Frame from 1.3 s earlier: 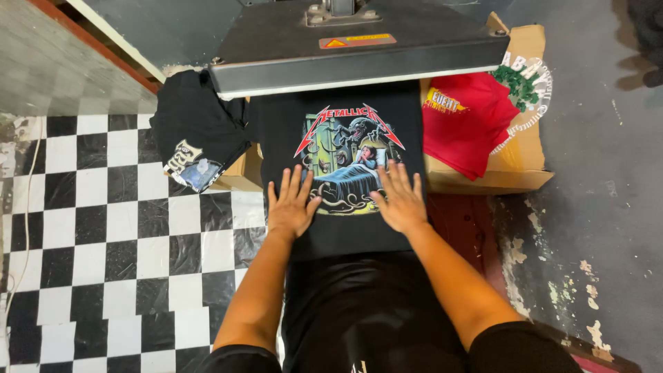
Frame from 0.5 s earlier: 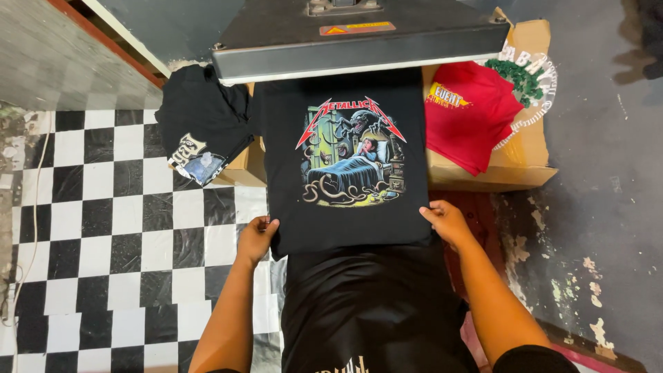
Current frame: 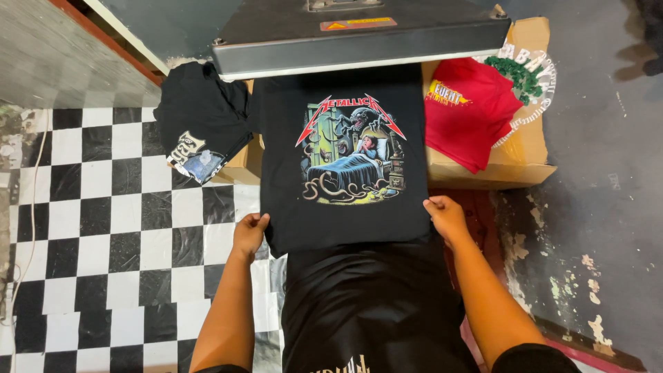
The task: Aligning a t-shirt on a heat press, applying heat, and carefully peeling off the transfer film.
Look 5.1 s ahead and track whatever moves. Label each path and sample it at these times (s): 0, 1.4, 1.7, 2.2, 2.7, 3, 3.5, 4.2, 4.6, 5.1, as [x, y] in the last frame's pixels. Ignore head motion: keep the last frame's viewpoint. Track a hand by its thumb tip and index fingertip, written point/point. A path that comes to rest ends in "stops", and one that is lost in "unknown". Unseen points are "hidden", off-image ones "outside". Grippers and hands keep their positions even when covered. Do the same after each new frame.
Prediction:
black Metallica t-shirt: [346, 160] [345, 130] [345, 126] [343, 120] [341, 102] [342, 100] [341, 107] stops
left hand: [266, 215]/[265, 217] [274, 194]/[266, 193] [292, 213]/[266, 192] [287, 208]/[265, 186] [284, 176]/[264, 156] [282, 176]/[263, 158] [266, 178]/[254, 171] [299, 183]/[292, 147] [293, 187]/[305, 155] [300, 185]/[296, 149]
right hand: [425, 202]/[430, 201] [409, 191]/[418, 172] [401, 205]/[423, 172] [414, 199]/[426, 176] [404, 167]/[416, 144] [406, 166]/[419, 148] [423, 172]/[429, 163] [390, 178]/[391, 141] [392, 186]/[383, 148] [386, 180]/[386, 143]

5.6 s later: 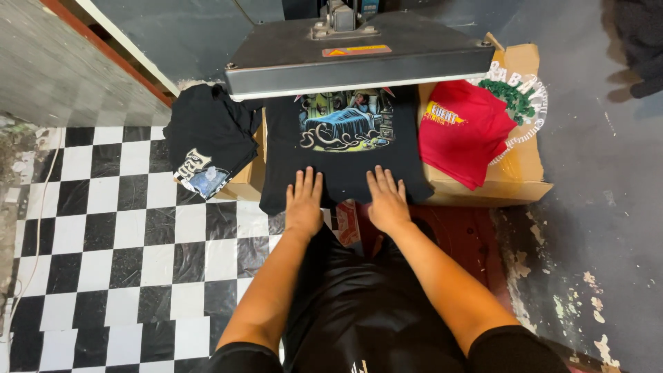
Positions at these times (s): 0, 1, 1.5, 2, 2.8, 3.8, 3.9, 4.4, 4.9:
black Metallica t-shirt: [345, 137] [343, 98] [343, 98] [343, 98] [343, 98] hidden hidden hidden hidden
heat press lid with lever handle: [352, 46] [352, 46] [352, 46] [352, 46] [329, 73] [350, 145] [348, 151] [349, 161] [348, 162]
left hand: [314, 210]/[318, 174] [347, 195]/[338, 176] [355, 171]/[347, 148] [333, 69]/[320, 18] outside [351, 216]/[356, 202] [350, 220]/[353, 211] [348, 225]/[349, 223] [345, 225]/[346, 224]
right hand: [375, 207]/[371, 173] [371, 197]/[371, 180] [373, 170]/[368, 148] [342, 64]/[332, 18] outside [372, 209]/[364, 196] [365, 220]/[360, 211] [362, 229]/[361, 224] [362, 230]/[360, 224]

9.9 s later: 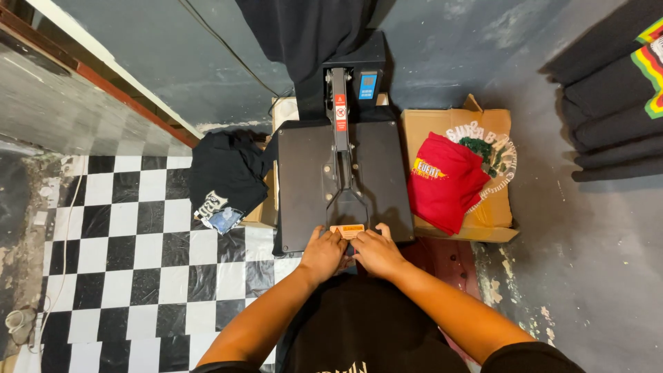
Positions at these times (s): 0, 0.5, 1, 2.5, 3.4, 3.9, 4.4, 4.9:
black Metallica t-shirt: hidden hidden hidden [339, 200] [344, 185] [343, 181] [347, 212] [345, 223]
heat press lid with lever handle: [344, 184] [345, 186] [347, 178] [357, 128] stops
left hand: [341, 248]/[343, 244] [345, 252]/[344, 245] [353, 252]/[353, 231] [327, 203]/[322, 191] [283, 224]/[270, 216] [280, 222]/[272, 225] [280, 281]/[272, 281] [326, 246]/[318, 222]
right hand: [356, 258]/[355, 245] [358, 260]/[357, 248] [366, 253]/[364, 239] [365, 191]/[376, 173] [401, 223]/[416, 213] [404, 216]/[415, 213] [413, 275]/[421, 270] [354, 243]/[365, 219]

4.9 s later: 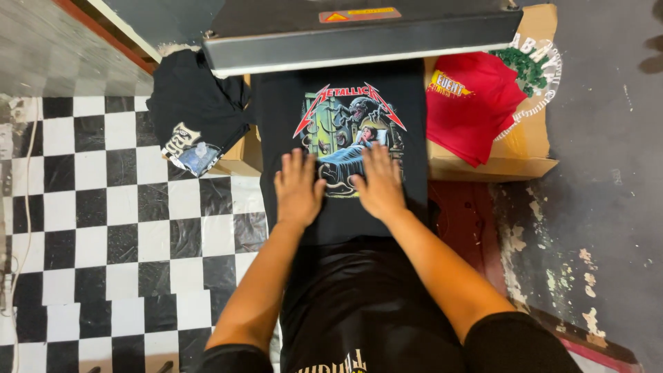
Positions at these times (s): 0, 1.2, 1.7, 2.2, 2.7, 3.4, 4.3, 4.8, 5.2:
black Metallica t-shirt: [342, 155] [341, 154] [345, 151] [345, 141] [344, 133] [339, 129] [353, 154] [375, 138] [355, 154]
left hand: [322, 181]/[311, 156] [328, 178]/[321, 153] [277, 205]/[267, 199] [277, 196]/[272, 198] [282, 204]/[266, 195] [268, 197]/[264, 196] [269, 209]/[271, 206] [304, 190]/[305, 188] [285, 176]/[289, 171]
right hand: [354, 177]/[365, 150] [367, 183]/[374, 158] [414, 206]/[424, 195] [418, 192]/[426, 185] [413, 195]/[426, 183] [420, 186]/[432, 186] [457, 179]/[443, 182] [494, 139]/[494, 128] [436, 148]/[432, 149]

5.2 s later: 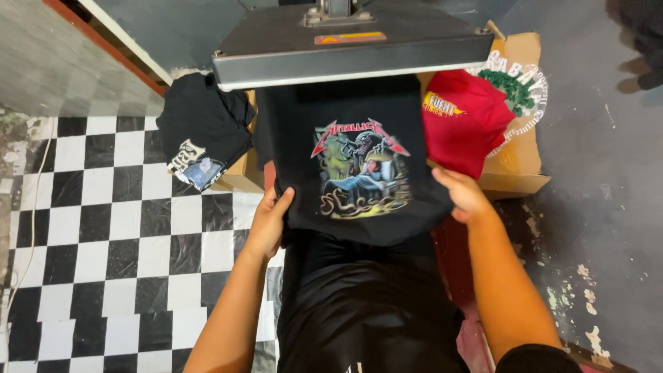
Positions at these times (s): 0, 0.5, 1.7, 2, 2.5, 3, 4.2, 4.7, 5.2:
black Metallica t-shirt: [357, 171] [380, 174] [352, 191] [344, 197] [348, 193] [343, 204] [350, 207] [329, 243] [177, 272]
left hand: [290, 190]/[294, 185] [294, 198]/[293, 197] [205, 185]/[186, 164] [214, 195]/[207, 181] [208, 196]/[199, 178] [190, 203]/[178, 202] [338, 178]/[354, 135] [274, 241]/[272, 224] [140, 309]/[124, 297]
right hand: [435, 168]/[432, 169] [505, 161]/[494, 168] [505, 167]/[513, 153] [471, 181]/[469, 163] [509, 159]/[515, 145] [521, 176]/[521, 162] [385, 222]/[383, 207] [405, 223]/[401, 210] [256, 241]/[243, 240]

